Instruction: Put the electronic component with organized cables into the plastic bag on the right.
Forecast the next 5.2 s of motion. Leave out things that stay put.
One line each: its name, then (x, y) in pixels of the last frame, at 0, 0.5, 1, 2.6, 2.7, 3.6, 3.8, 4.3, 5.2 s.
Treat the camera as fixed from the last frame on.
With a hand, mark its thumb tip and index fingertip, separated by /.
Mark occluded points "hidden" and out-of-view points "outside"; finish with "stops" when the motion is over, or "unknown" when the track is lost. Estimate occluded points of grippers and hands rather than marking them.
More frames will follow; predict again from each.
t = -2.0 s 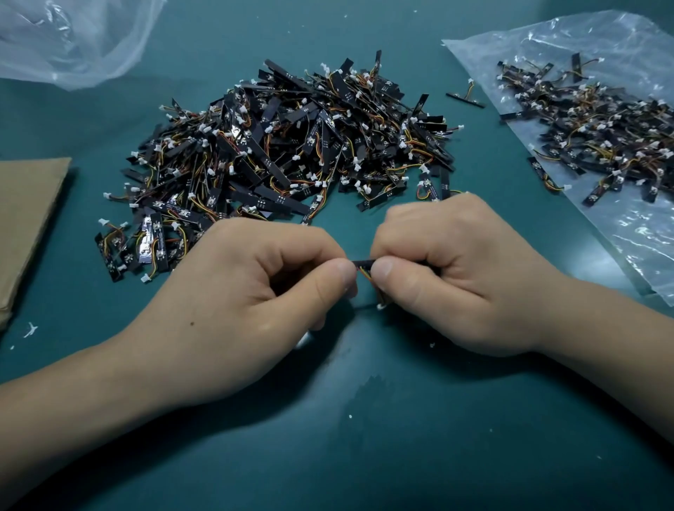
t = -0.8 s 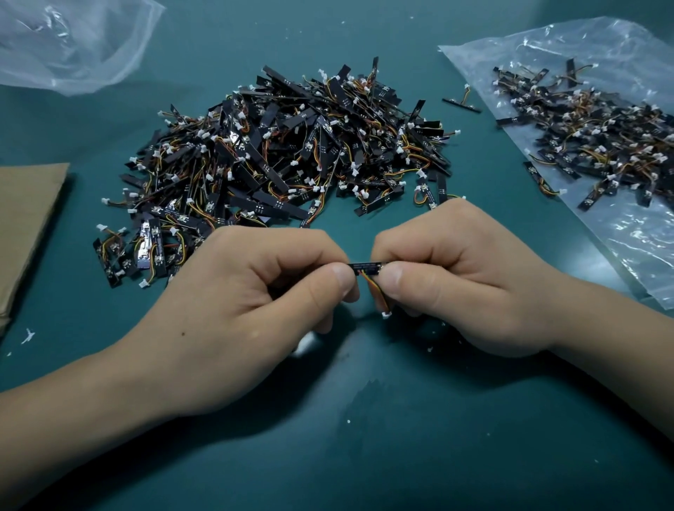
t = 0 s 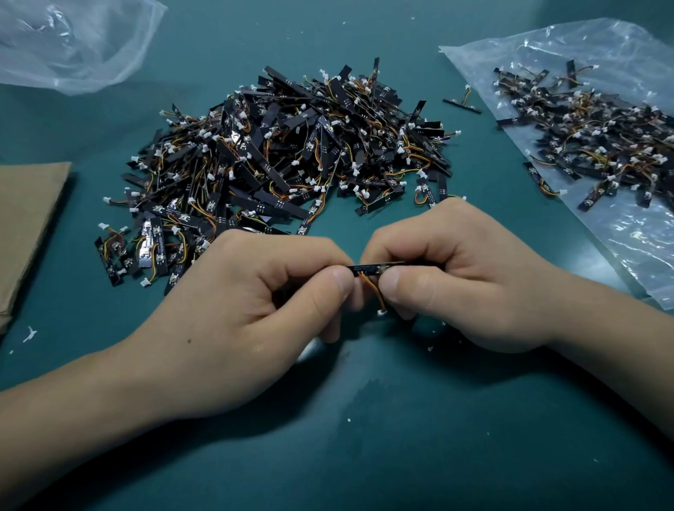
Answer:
black circuit strip with orange wires: (368, 270) (366, 279) (364, 289) (354, 283) (351, 283) (353, 282) (346, 274) (353, 250) (346, 251)

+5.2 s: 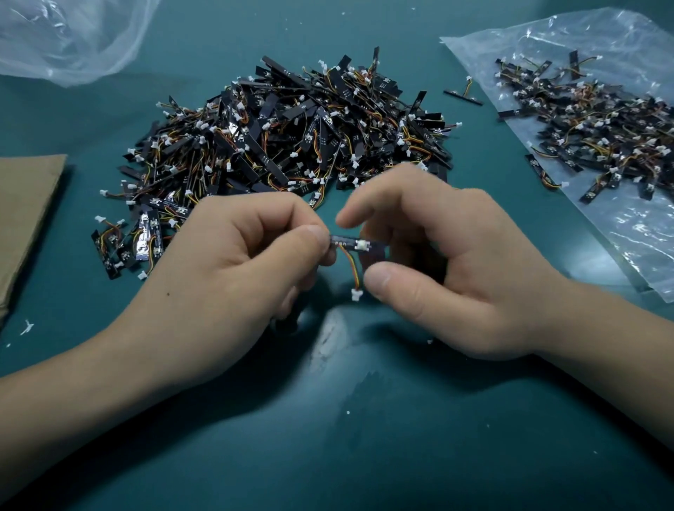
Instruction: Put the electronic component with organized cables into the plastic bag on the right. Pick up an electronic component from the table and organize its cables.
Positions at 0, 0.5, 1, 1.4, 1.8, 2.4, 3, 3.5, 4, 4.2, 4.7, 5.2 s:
black circuit strip with orange wires: (347, 243) (361, 229) (360, 223) (355, 237) (355, 239) (356, 240) (348, 233) (350, 235) (346, 226) (353, 239) hidden hidden
left hand: (327, 230)/(326, 271) (352, 237)/(337, 233) (360, 244)/(344, 240) (345, 248)/(327, 250) (347, 253)/(329, 252) (349, 251)/(332, 253) (347, 241)/(344, 236) (343, 240)/(343, 232) (333, 226)/(323, 228) (340, 237)/(340, 221) (355, 285)/(375, 280) (366, 286)/(371, 285)
right hand: (364, 261)/(346, 229) (363, 229)/(370, 213) (368, 219)/(385, 216) (364, 229)/(378, 228) (366, 231)/(376, 230) (367, 231)/(378, 231) (364, 234)/(375, 222) (365, 232)/(376, 227) (358, 233)/(405, 270) (371, 236)/(401, 284) (387, 189)/(371, 189) (442, 209)/(402, 190)

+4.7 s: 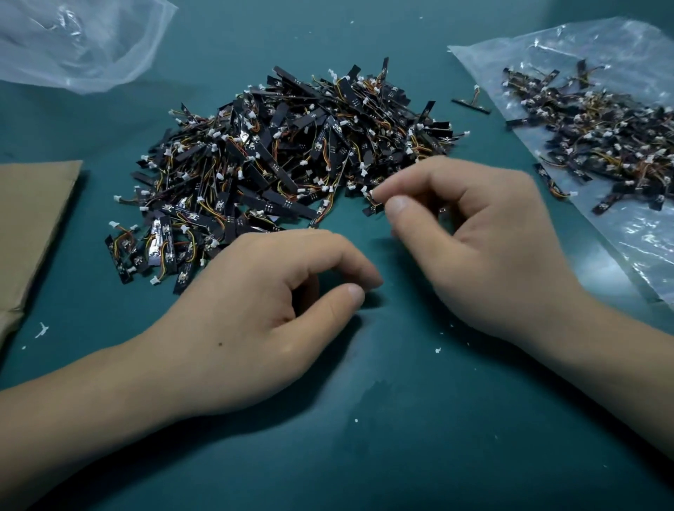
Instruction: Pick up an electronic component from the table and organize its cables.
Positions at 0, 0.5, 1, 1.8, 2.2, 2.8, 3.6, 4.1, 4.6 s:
black circuit strip with orange wires: hidden (396, 210) (388, 217) (374, 216) (361, 254) (369, 259) (363, 257) (366, 260) (369, 266)
left hand: (363, 293)/(382, 288) (373, 293)/(379, 293) (361, 296)/(377, 298) (339, 254)/(341, 198) (358, 256)/(352, 269) (360, 267)/(357, 293) (350, 266)/(353, 281) (363, 267)/(355, 284) (359, 276)/(357, 291)
right hand: (395, 198)/(379, 197) (450, 217)/(409, 198) (425, 199)/(402, 196) (395, 206)/(386, 207) (378, 239)/(368, 230) (381, 234)/(395, 270) (373, 244)/(387, 290) (375, 247)/(405, 289) (378, 253)/(401, 296)

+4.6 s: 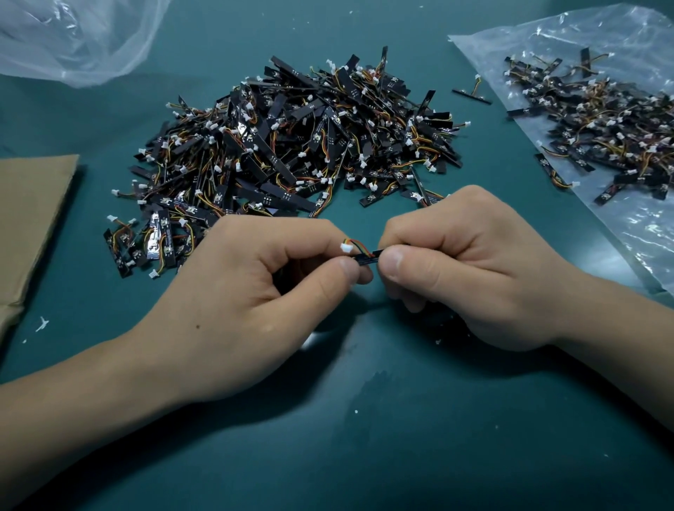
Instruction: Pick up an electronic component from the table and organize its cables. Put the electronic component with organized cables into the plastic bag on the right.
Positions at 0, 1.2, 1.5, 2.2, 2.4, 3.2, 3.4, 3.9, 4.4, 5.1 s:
black circuit strip with orange wires: (369, 257) (369, 264) (492, 45) hidden hidden hidden hidden hidden hidden hidden
black circuit strip with orange wires: hidden hidden hidden hidden hidden (352, 238) (360, 241) (361, 255) (371, 209) (439, 173)
black circuit strip with white connector: (380, 194) (380, 194) (380, 194) (380, 194) (361, 213) (354, 220) (354, 220) (354, 220) hidden hidden
left hand: (358, 267)/(357, 283) (359, 277)/(345, 289) (359, 260)/(371, 249) (365, 289)/(371, 305) (364, 288)/(370, 304) (345, 249)/(333, 264) (352, 254)/(344, 272) (354, 265)/(349, 285) (361, 216)/(361, 247) (425, 170)/(430, 195)
right hand: (378, 244)/(401, 288) (381, 261)/(414, 307) (470, 126)/(421, 177) (400, 199)/(425, 192) (412, 214)/(391, 202) (364, 229)/(370, 253) (372, 229)/(375, 267) (373, 240)/(382, 279) (384, 207)/(393, 253) (453, 170)/(470, 217)

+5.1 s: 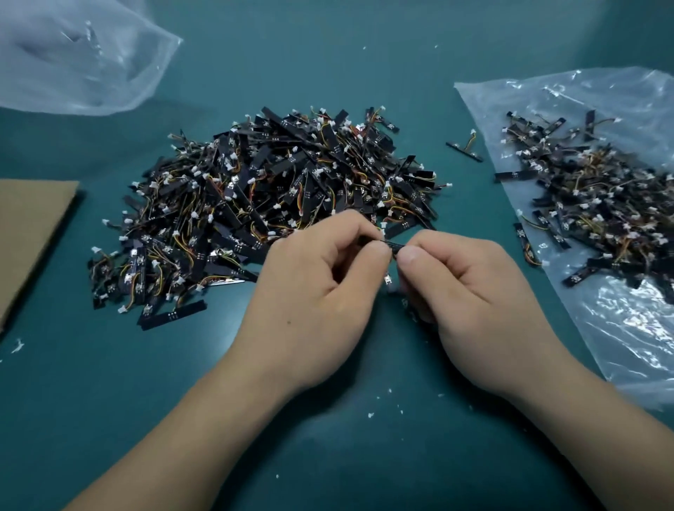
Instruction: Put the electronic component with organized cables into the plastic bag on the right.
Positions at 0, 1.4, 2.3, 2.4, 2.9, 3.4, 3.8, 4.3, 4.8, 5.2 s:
black circuit strip with orange wires: (394, 249) (403, 284) (404, 286) (405, 285) (402, 287) (405, 285) (400, 294) (402, 302) (504, 171) hidden
left hand: (380, 245)/(382, 270) (383, 282)/(379, 313) (384, 284)/(378, 316) (387, 284)/(380, 316) (385, 287)/(376, 320) (385, 281)/(384, 312) (382, 285)/(373, 319) (384, 290)/(372, 324) (344, 246)/(360, 207) (378, 285)/(366, 284)
right hand: (407, 248)/(422, 292) (418, 282)/(429, 325) (420, 283)/(420, 309) (421, 283)/(419, 306) (420, 285)/(411, 306) (424, 285)/(419, 308) (415, 296)/(423, 333) (416, 308)/(427, 343) (509, 214)/(463, 241) (398, 304)/(387, 307)

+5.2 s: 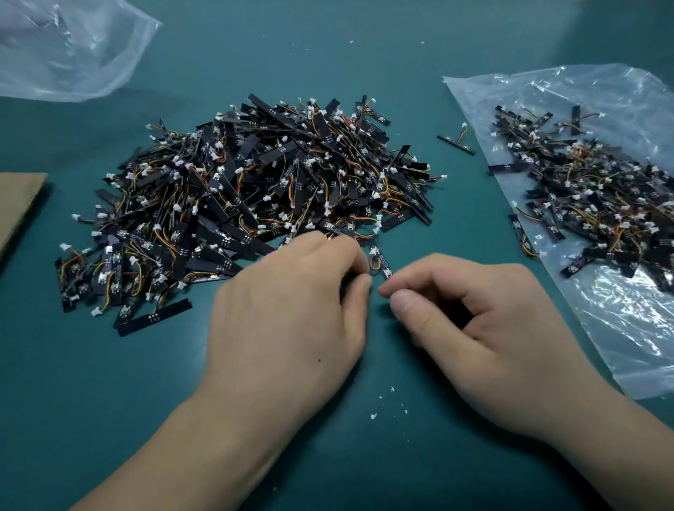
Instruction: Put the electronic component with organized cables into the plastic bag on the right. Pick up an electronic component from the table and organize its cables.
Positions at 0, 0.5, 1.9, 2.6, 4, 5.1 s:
black circuit strip with orange wires: hidden hidden (407, 256) (406, 266) (410, 274) (413, 280)
left hand: (376, 278)/(363, 278) (400, 265)/(398, 277) (390, 249)/(387, 275) (393, 251)/(390, 266) (399, 268)/(389, 283) (403, 276)/(394, 287)
right hand: (398, 297)/(386, 301) (383, 316)/(389, 312) (428, 278)/(429, 288) (419, 277)/(414, 269) (424, 283)/(423, 291) (425, 283)/(423, 289)

